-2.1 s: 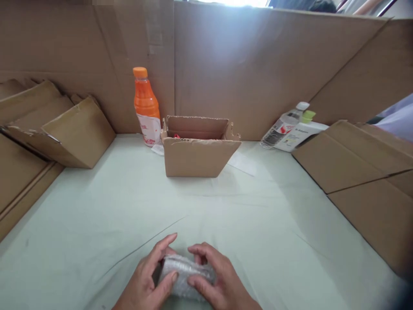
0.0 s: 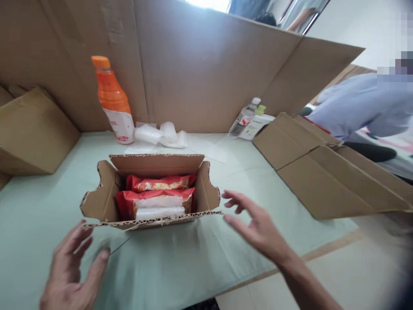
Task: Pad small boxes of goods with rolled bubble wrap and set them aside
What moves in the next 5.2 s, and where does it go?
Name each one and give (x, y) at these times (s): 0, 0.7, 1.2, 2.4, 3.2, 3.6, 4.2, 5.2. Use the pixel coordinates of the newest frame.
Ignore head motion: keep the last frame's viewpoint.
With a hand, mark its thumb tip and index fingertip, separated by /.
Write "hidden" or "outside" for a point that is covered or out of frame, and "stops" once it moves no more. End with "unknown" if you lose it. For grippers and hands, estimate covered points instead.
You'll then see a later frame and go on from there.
cardboard box of red snack packets: (155, 195) (208, 196) hidden (276, 145) (268, 142) stops
flat bubble wrap sheet: (209, 151) (209, 151) (209, 151) (209, 151) (213, 141) (206, 120) (165, 125) (165, 125)
cardboard box of purple and white packs: (35, 134) (35, 134) (35, 134) (35, 134) (35, 134) (35, 134) (34, 131) (130, 190)
left hand: (108, 246)/(83, 223) (167, 221)/(161, 204) (194, 204)/(180, 183) (209, 223)/(218, 217) (210, 227)/(219, 216) (216, 223)/(220, 213) outside (93, 224)/(88, 213)
right hand: (231, 213)/(229, 194) (228, 230)/(232, 220) unknown

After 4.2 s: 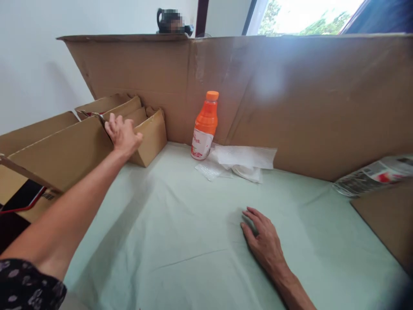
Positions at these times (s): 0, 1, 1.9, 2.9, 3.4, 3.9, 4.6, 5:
flat bubble wrap sheet: (244, 156) (244, 156) (244, 156) (311, 287) (232, 291) stops
cardboard box of purple and white packs: (145, 138) (191, 209) (222, 209) (222, 198) (224, 197) (243, 196) (251, 196) (218, 190)
left hand: (138, 134)/(132, 123) (163, 230)/(158, 214) (189, 221)/(180, 206) (192, 219)/(185, 205) (188, 219)/(183, 203) (198, 231)/(201, 212) (214, 223)/(206, 197) (186, 229)/(182, 203)
right hand: (243, 221)/(241, 211) (238, 245)/(226, 220) (276, 173)/(272, 160) outside/(293, 304) (274, 278)/(269, 252) (273, 268)/(262, 250) (289, 240)/(293, 218) (264, 263)/(265, 235)

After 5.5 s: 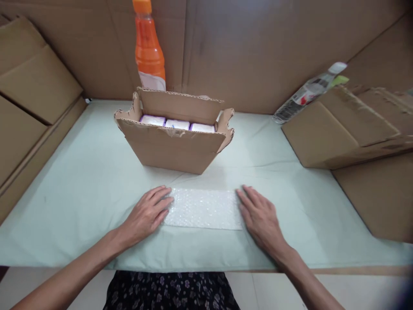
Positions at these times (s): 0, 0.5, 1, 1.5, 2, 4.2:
flat bubble wrap sheet: (203, 208) (190, 202) (185, 205) (197, 200) (194, 203) (192, 134)
cardboard box of purple and white packs: (176, 135) (176, 135) (176, 135) (182, 138) (190, 147) (190, 147)
left hand: (162, 205)/(171, 198) (148, 193)/(152, 195) (155, 207)/(164, 204) (149, 157)/(143, 143) (157, 202)/(158, 200) unknown
right hand: (239, 206)/(233, 192) (228, 197)/(225, 198) (204, 214)/(193, 205) (212, 167)/(213, 153) (226, 191)/(228, 187) (237, 124)/(234, 134)

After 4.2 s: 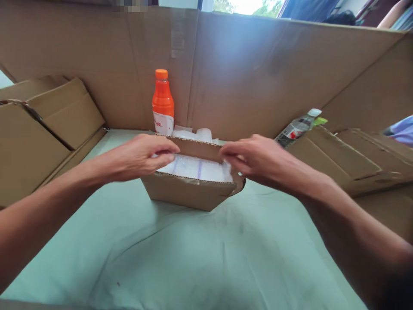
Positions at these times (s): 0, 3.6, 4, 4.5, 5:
cardboard box with white product carton: (27, 151) (91, 229) (148, 231) (179, 176) (177, 185)
right hand: (232, 160)/(230, 168) (203, 254)/(202, 225) (186, 272)/(185, 227) (212, 204)/(204, 193) (212, 134)/(208, 132)

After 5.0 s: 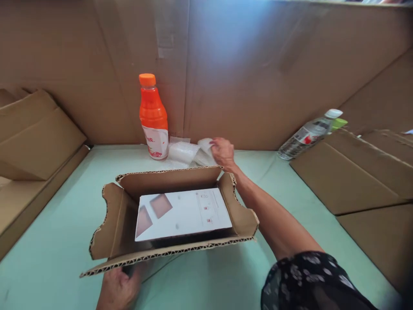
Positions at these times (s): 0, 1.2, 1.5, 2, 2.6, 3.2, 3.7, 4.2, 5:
cardboard box with white product carton: (176, 220) (178, 215) (177, 213) (189, 181) (197, 162) stops
long bubble wrap strip: (206, 152) (243, 242) (243, 242) (243, 242) outside (198, 282) outside outside outside
left hand: (142, 253)/(136, 248) (141, 248)/(139, 230) (141, 253)/(135, 237) (163, 210)/(157, 196) (159, 263)/(157, 238) (173, 283)/(186, 272) outside (155, 301)/(161, 268) (171, 244)/(174, 223)
right hand: (213, 146)/(208, 143) (122, 221)/(133, 219) (268, 236)/(259, 222) (241, 208)/(236, 195) outside (216, 220)/(210, 219) (186, 259)/(179, 245) (229, 220)/(227, 208) (212, 222)/(210, 207)

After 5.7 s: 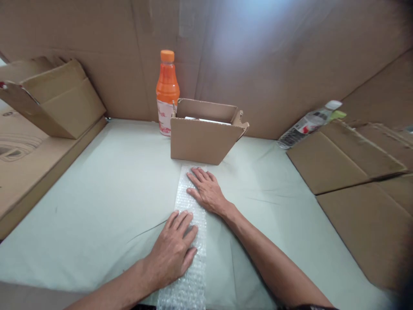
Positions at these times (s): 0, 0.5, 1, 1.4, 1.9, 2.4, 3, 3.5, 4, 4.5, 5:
cardboard box with white product carton: (205, 133) (205, 133) (205, 133) (205, 133) (205, 133) (205, 133) (205, 133) (205, 133) (205, 133) (205, 133) (207, 145)
long bubble wrap strip: (190, 232) (186, 234) (189, 218) (191, 212) (180, 223) (178, 226) (184, 222) (179, 253) (188, 235) (216, 217) (288, 179)
left hand: (191, 248)/(198, 230) (168, 251)/(186, 241) (170, 258)/(176, 226) (173, 230)/(178, 209) (169, 252)/(178, 236) (163, 254)/(171, 237) (157, 239)/(152, 217) (171, 248)/(172, 233) (177, 246)/(173, 218) (182, 159)/(189, 143) (179, 155)/(182, 158)
right hand: (188, 189)/(186, 175) outside/(201, 281) (203, 242)/(199, 243) (197, 259)/(191, 245) (201, 252)/(194, 242) (188, 251)/(181, 244) (188, 232)/(183, 223) (192, 232)/(191, 229) (189, 225)/(189, 224) (224, 210)/(224, 205) (306, 170)/(303, 163)

